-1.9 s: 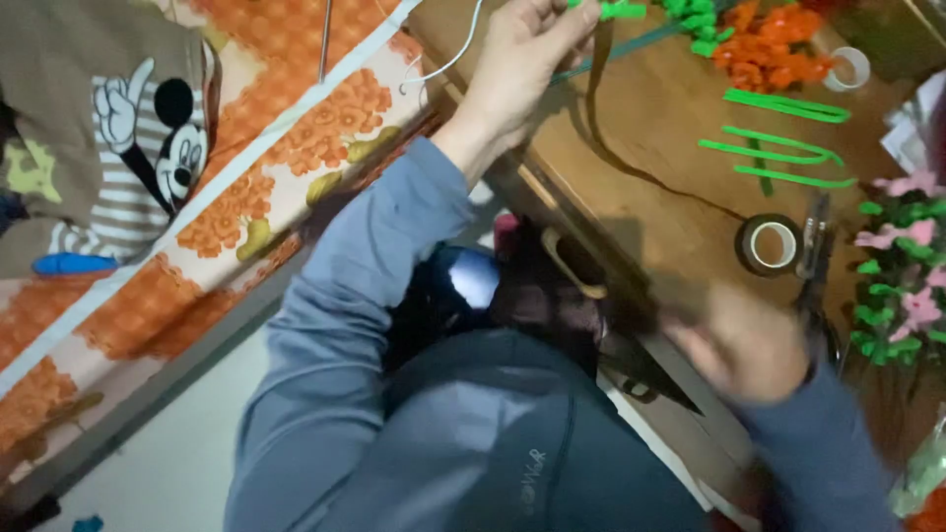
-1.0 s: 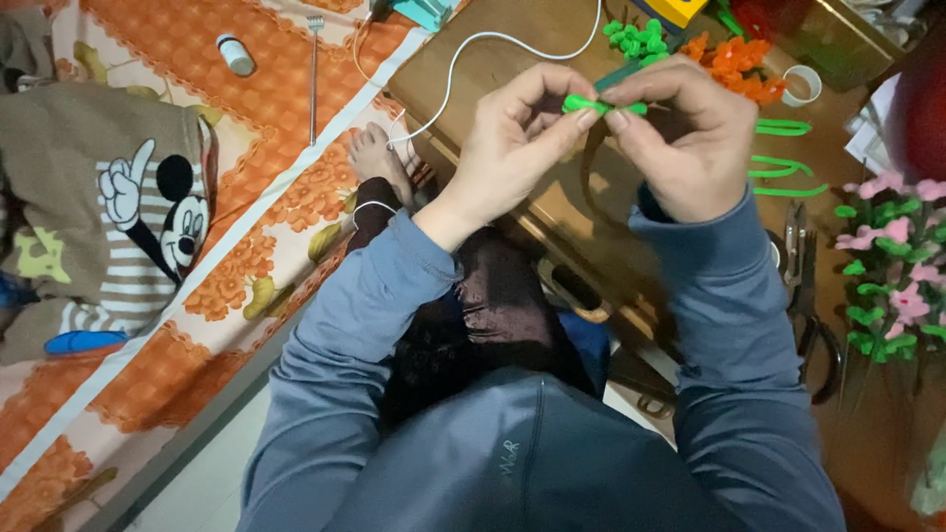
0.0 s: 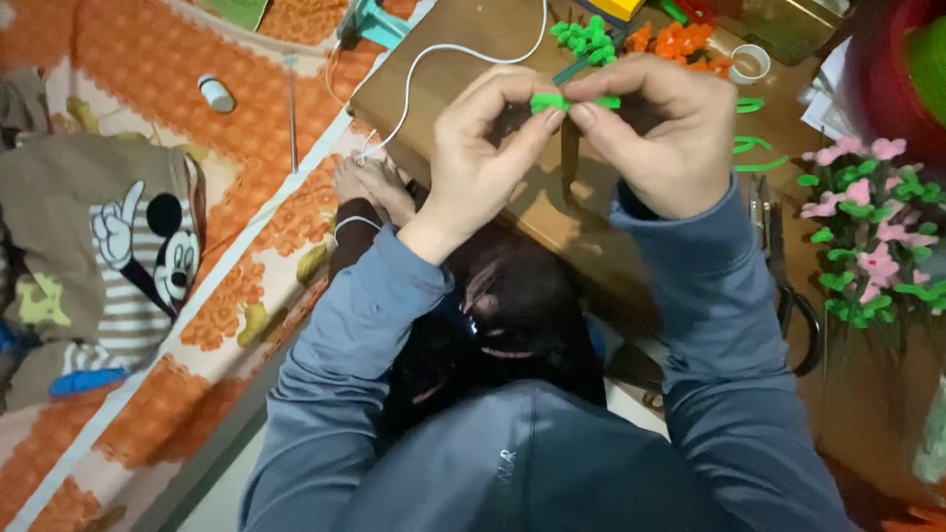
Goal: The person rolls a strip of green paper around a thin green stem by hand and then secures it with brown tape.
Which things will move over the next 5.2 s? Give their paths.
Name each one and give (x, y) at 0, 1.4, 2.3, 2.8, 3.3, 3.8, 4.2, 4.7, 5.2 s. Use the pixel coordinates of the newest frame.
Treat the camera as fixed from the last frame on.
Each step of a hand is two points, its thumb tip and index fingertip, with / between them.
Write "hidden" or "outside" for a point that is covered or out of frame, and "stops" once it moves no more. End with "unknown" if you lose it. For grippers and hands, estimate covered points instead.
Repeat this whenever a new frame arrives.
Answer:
green pipe-cleaner leaf with stem: (569, 103) (567, 104) (536, 115) (532, 115) (523, 119) (538, 116) (525, 109) (538, 118) (535, 115)
left hand: (556, 109)/(555, 101) (554, 115)/(552, 108) (536, 126)/(539, 116) (537, 122)/(534, 125) (535, 129)/(534, 133) (521, 120)/(537, 129) (526, 115)/(542, 128) (531, 120)/(532, 126) (534, 123)/(539, 123)
right hand: (573, 104)/(577, 87) (583, 99)/(601, 72) (550, 108)/(552, 99) (550, 109)/(547, 97) (547, 124)/(549, 113) (555, 111)/(557, 100) (560, 101)/(550, 106) (569, 116)/(559, 73) (558, 104)/(567, 109)

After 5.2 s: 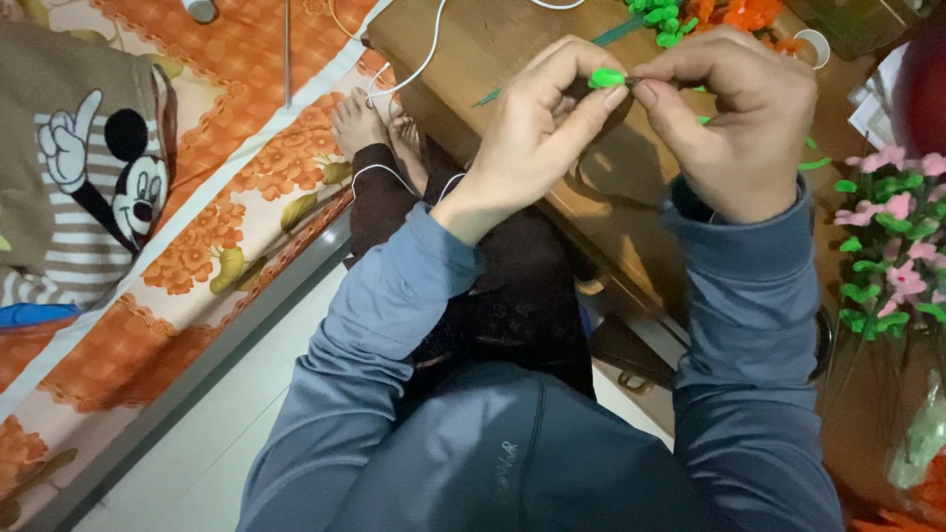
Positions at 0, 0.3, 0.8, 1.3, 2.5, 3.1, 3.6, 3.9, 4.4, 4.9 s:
green pipe-cleaner leaf with stem: (612, 78) (600, 72) (601, 78) (597, 63) (619, 49) (628, 55) (622, 53) (631, 60) (629, 41) (625, 39)
left hand: (617, 88)/(618, 89) (615, 90)/(617, 84) (614, 81)/(611, 81) (609, 83)/(609, 77) (610, 76)/(612, 63) (619, 83)/(614, 69) (615, 77)/(599, 75) (618, 82)/(603, 42) (615, 77)/(617, 59) (609, 66)/(611, 60)
right hand: (639, 69)/(647, 77) (633, 75)/(631, 74) (635, 72)/(637, 69) (626, 78)/(636, 61) (637, 45)/(626, 32) (635, 55)/(630, 51) (615, 86)/(634, 62) (633, 76)/(637, 65) (647, 51)/(637, 62) (638, 53)/(645, 51)

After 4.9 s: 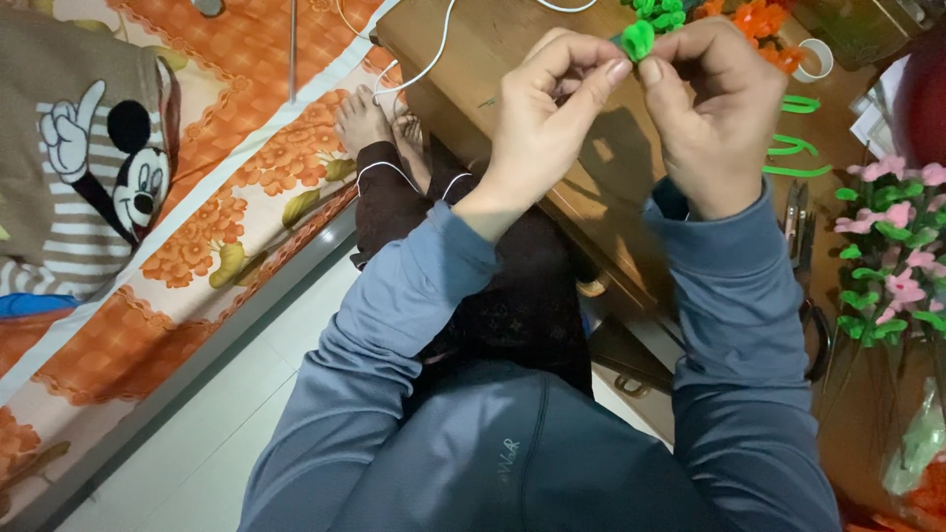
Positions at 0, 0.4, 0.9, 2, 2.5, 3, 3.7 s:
green pipe-cleaner leaf with stem: (637, 43) (632, 46) (628, 63) (610, 118) (629, 121) (577, 148) (584, 161)
left hand: (621, 69)/(622, 63) (627, 69)/(634, 22) (618, 69)/(621, 54) (602, 127)/(605, 121) (621, 132)/(624, 125) (571, 155)/(573, 152) (586, 173)/(581, 164)
right hand: (650, 57)/(656, 55) (646, 58)/(646, 64) (642, 71)/(644, 65) (619, 127)/(623, 110) (632, 126)/(643, 118) (583, 151)/(594, 139) (588, 164)/(596, 150)

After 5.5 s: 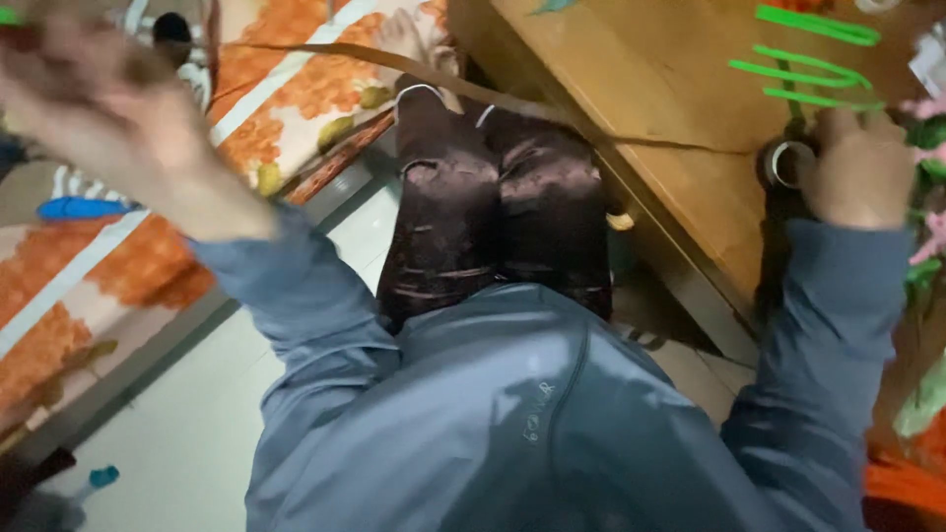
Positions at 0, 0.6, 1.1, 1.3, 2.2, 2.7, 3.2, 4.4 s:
green pipe-cleaner leaf with stem: (6, 15) (527, 81) (541, 98) (533, 101) (562, 76) (586, 93) (587, 96) (586, 114)
left hand: (29, 48)/(20, 29) (520, 96)/(525, 88) (520, 103)/(526, 101) (517, 95)/(511, 103) (536, 107)/(537, 94) (547, 127)/(555, 99) (559, 120)/(559, 97) (560, 147)/(554, 123)
right hand: (812, 156)/(825, 115) (550, 106)/(550, 75) (536, 103)/(530, 68) (532, 99)/(523, 73) (552, 91)/(564, 86) (556, 113)/(591, 103) (556, 112)/(592, 103) (552, 132)/(587, 126)

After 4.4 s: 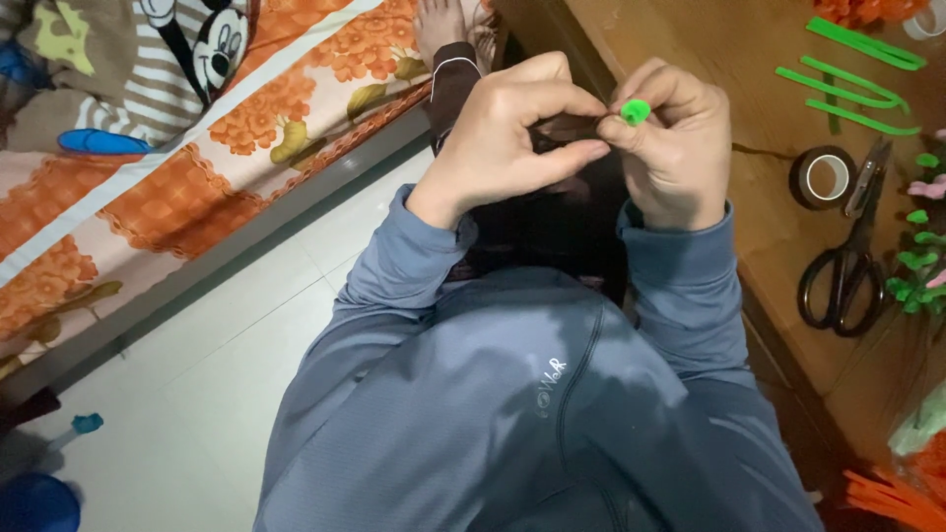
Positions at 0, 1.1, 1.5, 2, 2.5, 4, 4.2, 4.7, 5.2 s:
green pipe-cleaner leaf with stem: (634, 111) (638, 87) (614, 107) (609, 85) (617, 95) (604, 88) (601, 87) (604, 101) (593, 91)
left hand: (606, 139)/(604, 115) (588, 104)/(584, 115) (612, 116)/(633, 64) (605, 89)/(605, 72) (614, 98)/(616, 80) (614, 102)/(611, 82) (612, 100)/(611, 80) (602, 105)/(618, 93) (599, 104)/(602, 81)
right hand: (597, 125)/(633, 123) (626, 102)/(667, 32) (615, 121)/(648, 86) (623, 109)/(634, 91) (639, 91)/(638, 95) (630, 93)/(627, 99) (632, 94)/(623, 99) (627, 103)/(632, 98) (612, 98)/(615, 101)

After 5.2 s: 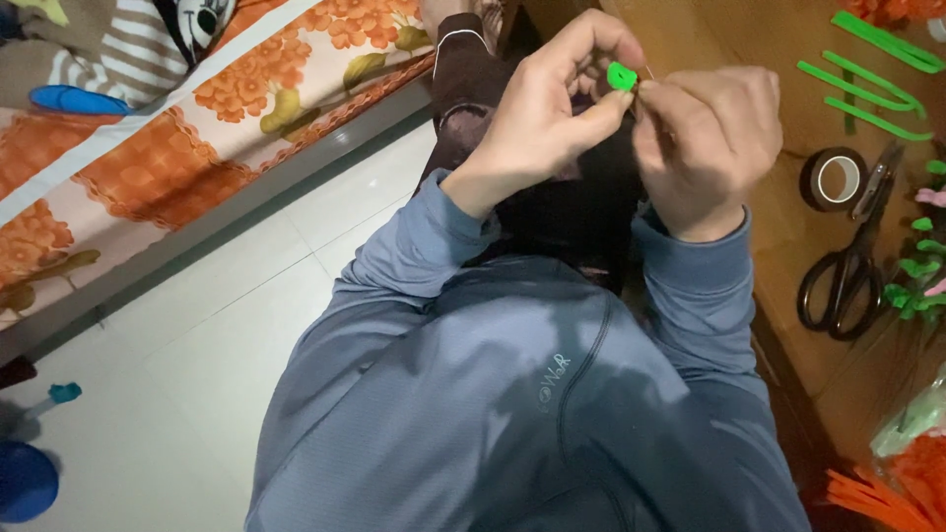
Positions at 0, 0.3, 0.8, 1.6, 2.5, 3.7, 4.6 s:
green pipe-cleaner leaf with stem: (622, 78) (618, 72) (629, 74) (643, 52) (646, 58) (679, 52) (674, 62)
left hand: (627, 93)/(633, 67) (629, 90)/(631, 53) (630, 86)/(645, 65) (642, 80)/(637, 75) (645, 78)/(649, 76) (643, 81)/(650, 72) (639, 87)/(642, 79)
right hand: (643, 87)/(646, 90) (643, 79)/(640, 80) (659, 84)/(660, 74) (666, 66)/(670, 74) (666, 77)/(675, 69) (677, 63)/(675, 63) (657, 79)/(675, 71)

